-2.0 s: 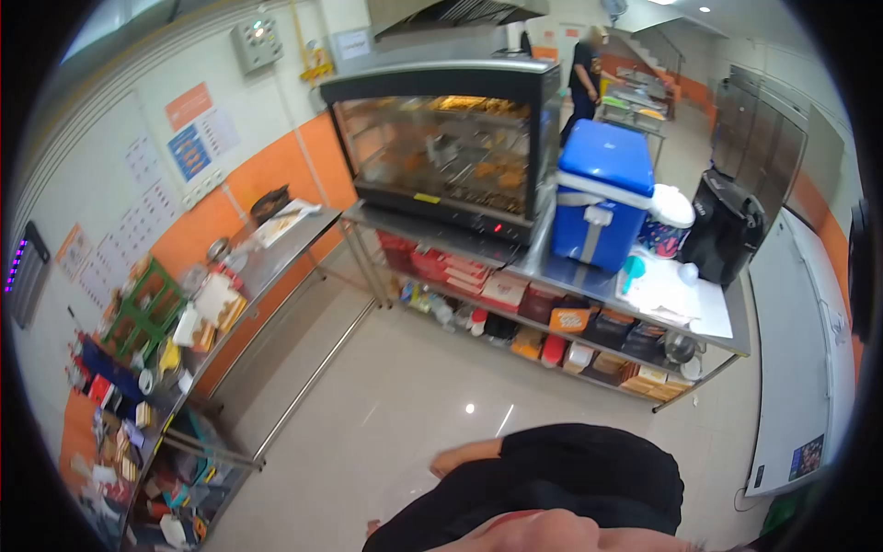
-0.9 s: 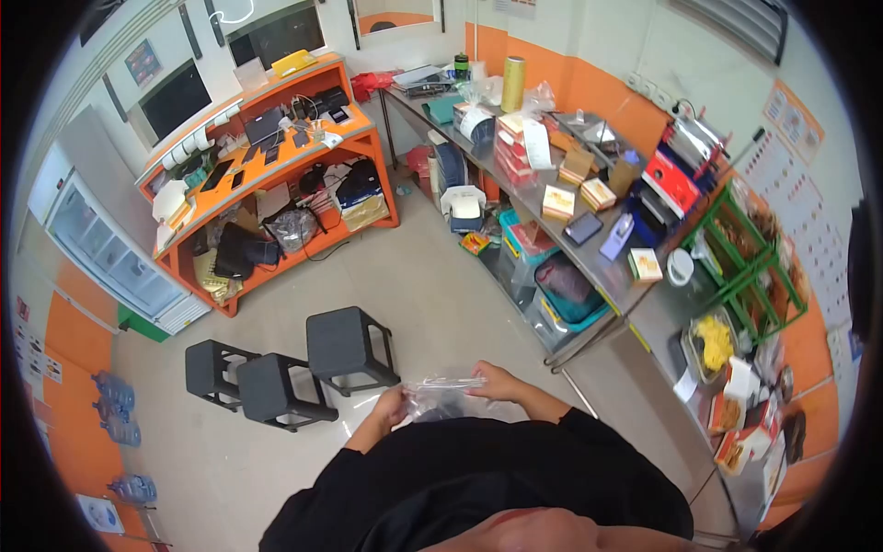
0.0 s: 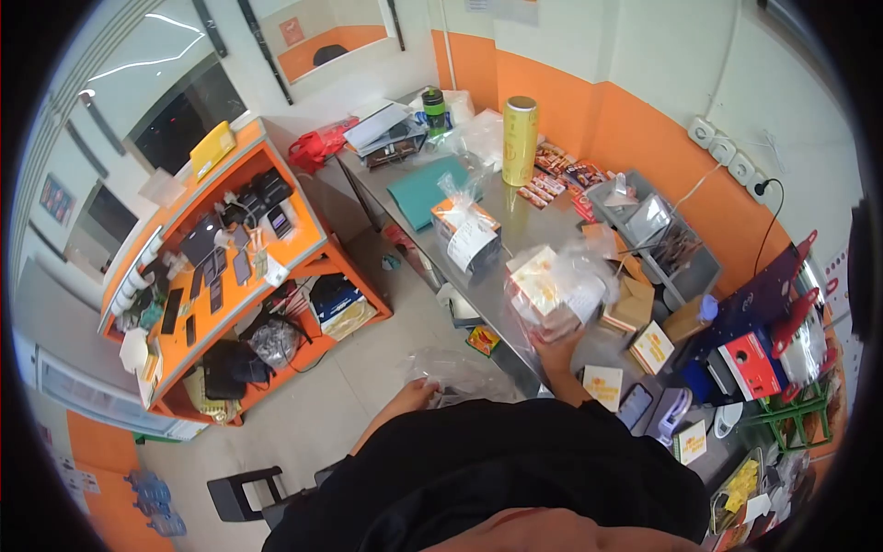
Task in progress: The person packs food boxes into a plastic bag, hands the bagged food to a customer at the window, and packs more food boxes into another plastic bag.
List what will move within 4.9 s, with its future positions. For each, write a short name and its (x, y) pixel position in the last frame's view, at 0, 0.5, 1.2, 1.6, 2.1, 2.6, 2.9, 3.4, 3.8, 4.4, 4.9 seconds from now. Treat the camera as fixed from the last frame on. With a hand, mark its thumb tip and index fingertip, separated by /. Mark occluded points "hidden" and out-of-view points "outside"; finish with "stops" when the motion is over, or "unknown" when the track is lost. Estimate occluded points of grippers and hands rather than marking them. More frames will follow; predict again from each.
clear plastic bag: (458, 378) (477, 306) (538, 266) (545, 283) (558, 295) (545, 309) (545, 305) (532, 300) (531, 296) (541, 288) (537, 286)
bagged stack of food boxes with receipt: (556, 290) (531, 202) (524, 194) stops
brown paper packet: (631, 302) (631, 302) (631, 302) (631, 302) (631, 302) (631, 302) (626, 294) (532, 287) (532, 295) (543, 288) (543, 288)
white printed food box: (617, 322) (617, 322) (617, 322) (617, 322) (617, 322) (617, 322) (617, 322) (617, 322) (617, 322) (615, 301) (579, 245)
left hand: (437, 389)/(439, 394) (464, 295)/(462, 306) (539, 252)/(532, 260) (522, 251)/(537, 242) (535, 254)/(549, 265) (508, 276)/(533, 260) (500, 278)/(518, 273) (499, 284)/(518, 266) (497, 290)/(520, 265) (503, 288)/(524, 258) (506, 277)/(528, 249)
right hand: (534, 336)/(581, 315) (516, 238)/(558, 220) (548, 291)/(552, 281) (519, 332)/(565, 313) (528, 345)/(544, 337) (562, 302)/(557, 295) (614, 293)/(647, 277) (530, 309)/(533, 265) (527, 318)/(532, 276) (614, 320)/(623, 277) (567, 288)/(595, 239)

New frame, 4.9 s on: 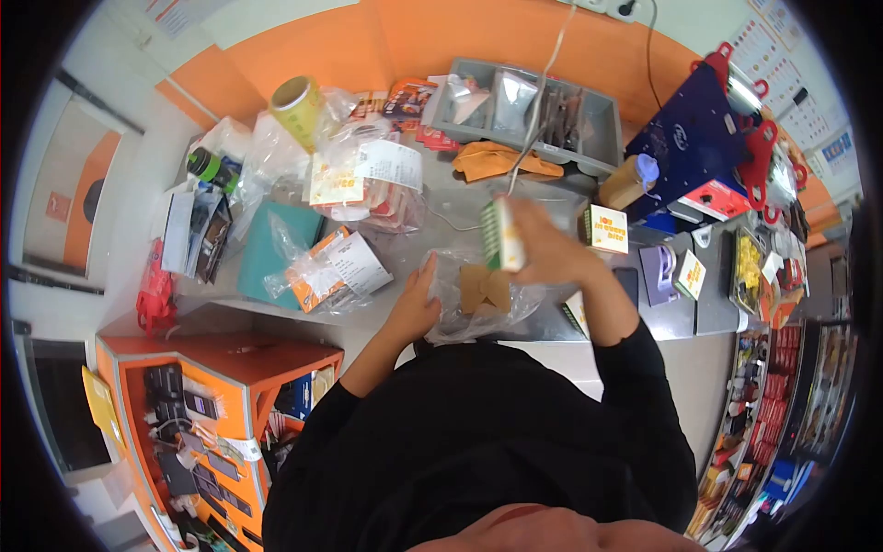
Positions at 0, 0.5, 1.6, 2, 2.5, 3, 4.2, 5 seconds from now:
white printed food box: (502, 235) (493, 287) (482, 287) stops
white printed food box: (578, 313) (578, 313) (585, 292) (575, 285) (578, 286) (590, 309) (580, 310) (580, 310)
white printed food box: (606, 228) (606, 228) (606, 228) (606, 228) (606, 228) (606, 228) (606, 226) (565, 256)
left hand: (436, 301)/(431, 254) (439, 297)/(438, 252) (551, 325)/(556, 261) (563, 312)/(548, 236) (562, 335)/(543, 233) (498, 317)/(496, 274) (498, 315)/(494, 274) (491, 307)/(473, 259)
right hand: (514, 277)/(505, 199) (514, 311)/(512, 270) (611, 284)/(596, 277) (596, 307)/(603, 260) (576, 336)/(603, 263) (579, 333)/(610, 296) (594, 248)/(612, 216) (571, 270)/(567, 239)

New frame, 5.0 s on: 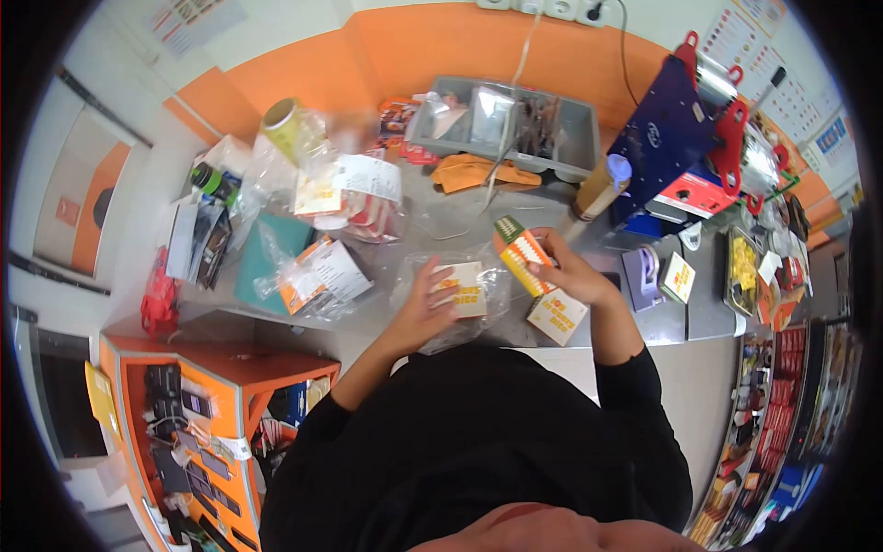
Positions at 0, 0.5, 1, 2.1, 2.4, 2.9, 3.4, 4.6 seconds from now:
white printed food box: (524, 255) (397, 271) (348, 267) (284, 279) (274, 284) (280, 280) (265, 286) (266, 285)
left hand: (450, 305)/(435, 261) (406, 267)/(384, 229) (381, 271)/(353, 232) (335, 280)/(310, 244) (324, 282)/(306, 244) (330, 280)/(303, 248) (322, 284)/(287, 252) (321, 278)/(292, 256)
right hand: (529, 268)/(529, 239) (429, 296)/(418, 235) (386, 297)/(359, 256) (357, 300)/(331, 296) (336, 302)/(312, 284) (346, 296)/(323, 291) (340, 291)/(302, 275) (332, 289)/(299, 269)

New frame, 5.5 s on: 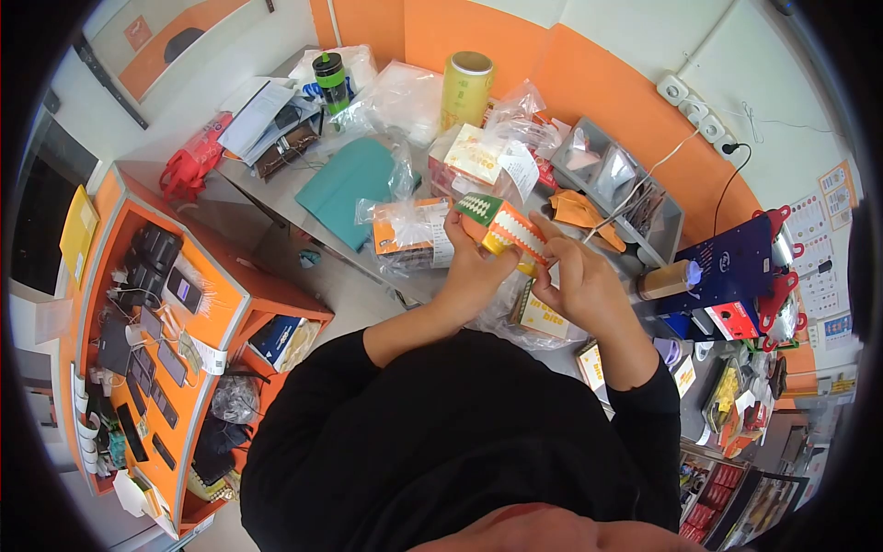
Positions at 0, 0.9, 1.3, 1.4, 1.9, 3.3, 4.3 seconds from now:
white printed food box: (502, 232) (516, 235) (513, 236) (514, 236) (529, 249) (536, 235) (528, 214)
left hand: (511, 248)/(467, 205) (514, 257)/(472, 201) (535, 275)/(483, 199) (532, 275)/(481, 198) (532, 291)/(485, 201) (515, 233)/(496, 198) (545, 260)/(500, 194)
right hand: (547, 263)/(556, 248) (559, 264)/(569, 232) (538, 270)/(538, 209) (544, 270)/(539, 208) (567, 267)/(560, 196) (575, 263)/(566, 222) (564, 257)/(571, 218)

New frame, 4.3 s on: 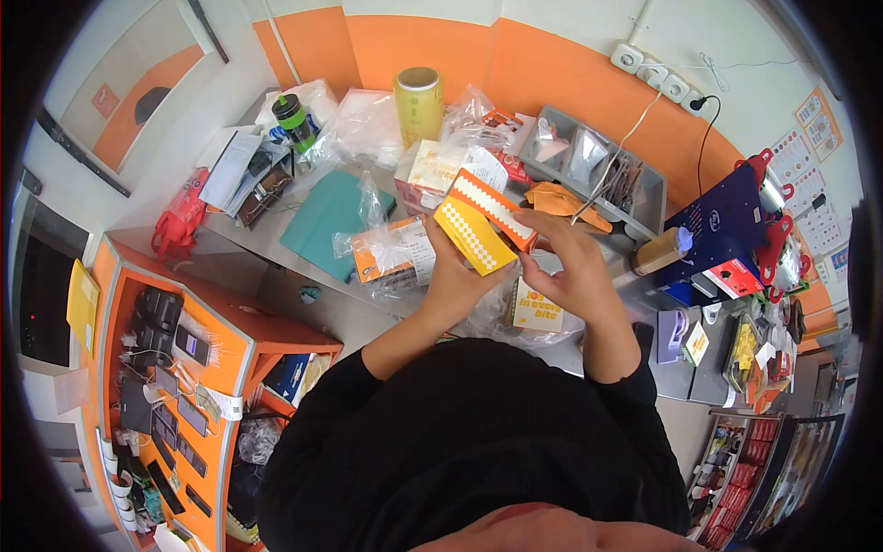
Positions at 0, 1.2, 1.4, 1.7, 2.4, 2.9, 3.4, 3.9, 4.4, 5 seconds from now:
white printed food box: (483, 222) (512, 241) (523, 242) (595, 243) (676, 300) (670, 290) (662, 291) (683, 298) (708, 303) (724, 310)
left hand: (512, 262)/(455, 206) (537, 275)/(486, 227) (549, 268)/(502, 223) (595, 270)/(564, 221) (666, 332)/(659, 272) (671, 319)/(656, 267) (662, 317)/(638, 259) (672, 337)/(671, 268) (686, 323)/(674, 258) (705, 339)/(710, 262)
right hand: (526, 258)/(522, 218) (540, 273)/(555, 254) (561, 278)/(576, 264) (637, 290)/(647, 290) (693, 352)/(718, 348) (677, 330)/(697, 323) (679, 333)/(690, 335) (687, 343)/(702, 345) (690, 351)/(703, 346) (718, 353)/(758, 329)

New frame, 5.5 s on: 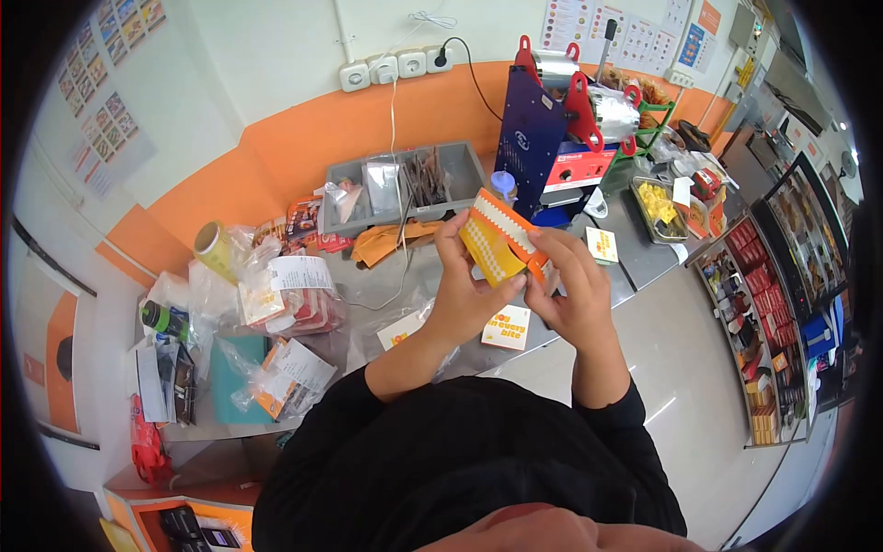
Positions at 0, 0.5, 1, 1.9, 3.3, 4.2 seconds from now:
white printed food box: (502, 240) (494, 241) (490, 241) (476, 247) (396, 307) (354, 362)
left hand: (519, 279)/(470, 212) (513, 274)/(476, 237) (501, 271)/(471, 245) (479, 267)/(462, 242) (369, 370)/(333, 346) (361, 387)/(336, 357)
right hand: (530, 276)/(537, 236) (511, 268)/(528, 231) (510, 268)/(525, 233) (499, 280)/(507, 242) (405, 289)/(393, 291) (358, 353)/(370, 327)

